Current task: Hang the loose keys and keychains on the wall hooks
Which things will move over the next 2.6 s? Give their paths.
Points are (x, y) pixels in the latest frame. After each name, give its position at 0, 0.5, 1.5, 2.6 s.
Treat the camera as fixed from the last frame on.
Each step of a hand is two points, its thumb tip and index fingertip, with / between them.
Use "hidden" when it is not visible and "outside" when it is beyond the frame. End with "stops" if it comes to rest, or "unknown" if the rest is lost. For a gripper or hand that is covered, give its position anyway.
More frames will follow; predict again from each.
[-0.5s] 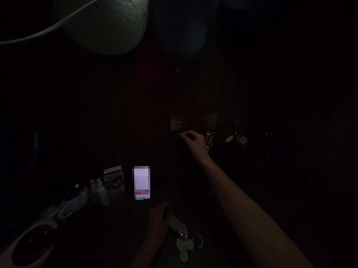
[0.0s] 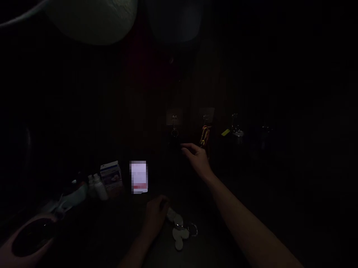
white keychain with mouse-shaped charm: (179, 228) (179, 228) (180, 217) (177, 223)
left hand: (167, 203)/(170, 202) (168, 203)/(170, 202) (177, 217)/(177, 201) (174, 208)/(176, 203)
right hand: (183, 148)/(180, 146) (185, 193)/(181, 194) (184, 207)/(179, 201) (180, 204)/(177, 203)

